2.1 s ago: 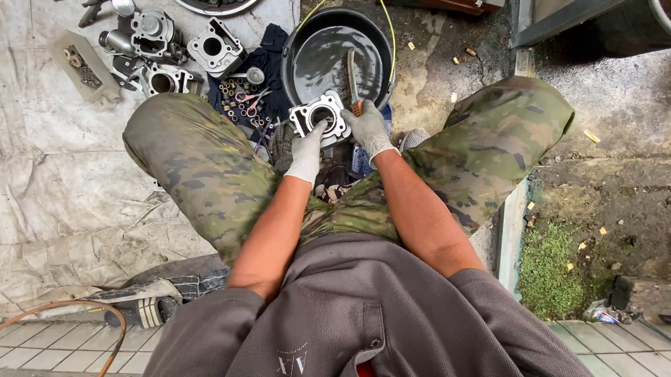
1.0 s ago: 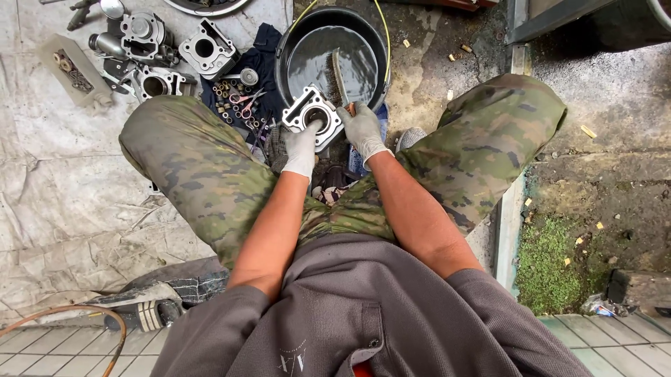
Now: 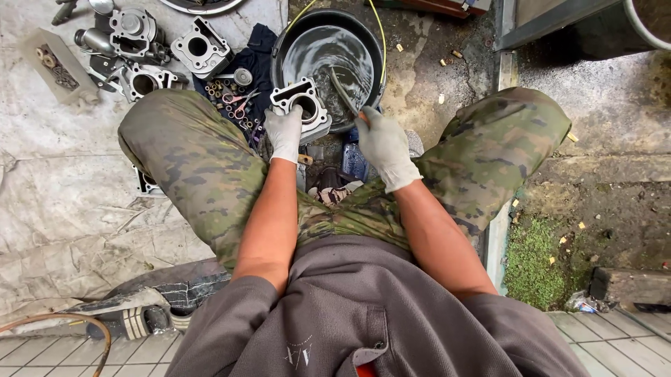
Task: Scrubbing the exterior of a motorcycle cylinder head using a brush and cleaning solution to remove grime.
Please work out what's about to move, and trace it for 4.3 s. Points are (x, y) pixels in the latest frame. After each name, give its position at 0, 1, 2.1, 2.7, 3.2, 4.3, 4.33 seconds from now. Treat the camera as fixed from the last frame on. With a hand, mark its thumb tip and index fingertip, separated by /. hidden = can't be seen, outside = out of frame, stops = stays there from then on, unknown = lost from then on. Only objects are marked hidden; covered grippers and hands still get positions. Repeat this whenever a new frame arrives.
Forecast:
wire brush with orange handle: (347, 98) (341, 107) (346, 107) (347, 109) (343, 100) (329, 74) (330, 75)
right hand: (351, 121)/(357, 113) (350, 121)/(352, 118) (356, 125)/(357, 125) (352, 124)/(353, 122) (348, 121)/(351, 117) (337, 115)/(342, 92) (338, 119)/(342, 96)

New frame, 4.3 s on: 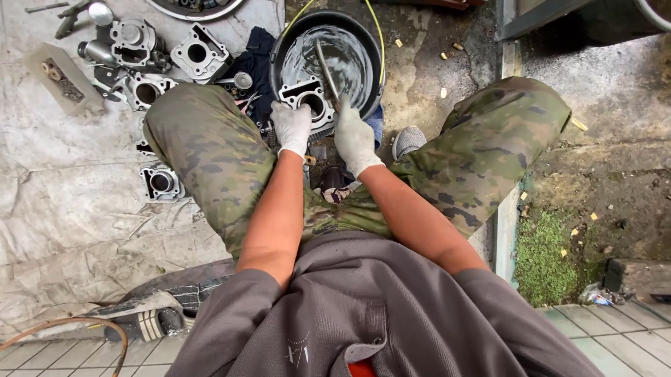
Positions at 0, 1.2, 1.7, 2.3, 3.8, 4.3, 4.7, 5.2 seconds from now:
wire brush with orange handle: (328, 76) (327, 91) (328, 81) (330, 82) (330, 77) (329, 93) (329, 94) (327, 77)
right hand: (337, 121)/(341, 97) (335, 133)/(338, 113) (333, 126)/(338, 103) (331, 126)/(337, 104) (346, 124)/(345, 116) (336, 141)/(343, 115) (334, 142)/(341, 117) (340, 128)/(340, 102)

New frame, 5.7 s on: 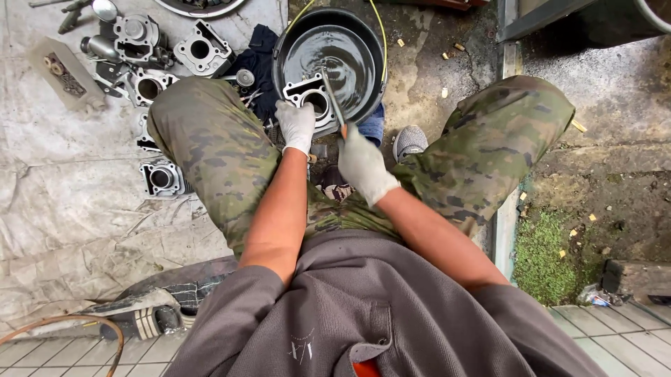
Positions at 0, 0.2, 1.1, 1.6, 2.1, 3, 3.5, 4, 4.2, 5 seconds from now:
wire brush with orange handle: (334, 104) (335, 100) (330, 82) (336, 91) (335, 106) (330, 88) (328, 81) (332, 101) (328, 86) (331, 88)
right hand: (339, 141)/(344, 132) (336, 142)/(340, 135) (337, 120)/(342, 114) (340, 131)/(346, 127) (342, 144)/(349, 140) (340, 128)/(344, 122) (336, 120)/(341, 114) (338, 143)/(345, 138) (337, 128)/(342, 121) (337, 125)/(343, 122)

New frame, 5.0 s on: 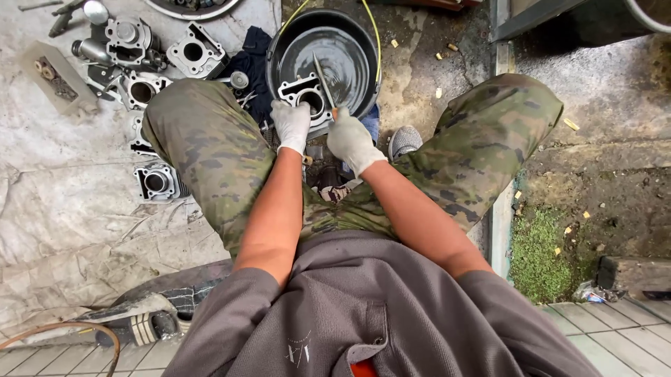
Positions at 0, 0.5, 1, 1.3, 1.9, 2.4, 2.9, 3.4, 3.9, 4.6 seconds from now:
wire brush with orange handle: (325, 86) (327, 88) (325, 96) (323, 82) (327, 96) (324, 80) (341, 78) (329, 77) (328, 90) (329, 90)
right hand: (332, 124)/(338, 120) (334, 125)/(340, 122) (334, 134)/(341, 129) (333, 121)/(339, 117) (335, 135)/(341, 133) (333, 121)/(340, 113) (339, 112)/(348, 108) (331, 115)/(339, 113) (335, 131)/(340, 131) (329, 130)/(337, 130)

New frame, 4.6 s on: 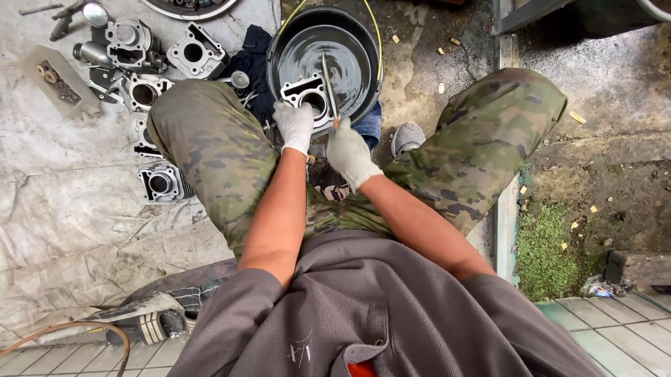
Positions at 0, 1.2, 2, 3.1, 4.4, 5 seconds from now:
wire brush with orange handle: (330, 91) (332, 103) (343, 95) (328, 95) (332, 108) (329, 97)
right hand: (331, 131)/(339, 131) (335, 142)/(343, 143) (351, 109)/(355, 111) (335, 137)/(337, 125) (338, 150)/(344, 142) (337, 142)/(340, 133)

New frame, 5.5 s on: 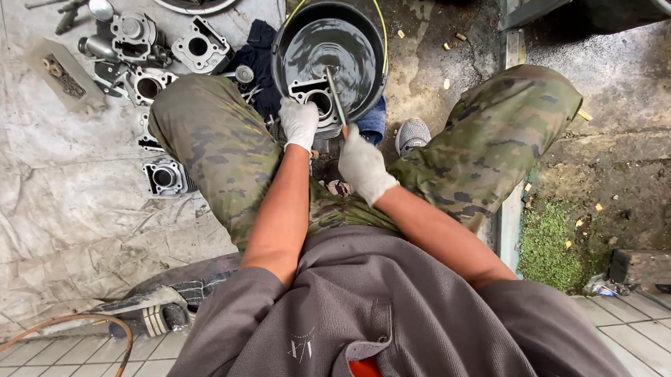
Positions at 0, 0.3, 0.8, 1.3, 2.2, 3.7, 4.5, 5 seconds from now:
wire brush with orange handle: (337, 102) (336, 104) (336, 91) (352, 86) (344, 81) (333, 89) stops
right hand: (342, 147)/(348, 136) (343, 148)/(348, 139) (343, 132)/(347, 126) (356, 100)/(360, 103) (344, 102)/(354, 99) (340, 117)/(348, 106) (347, 121)/(352, 111) (346, 122)/(351, 102)

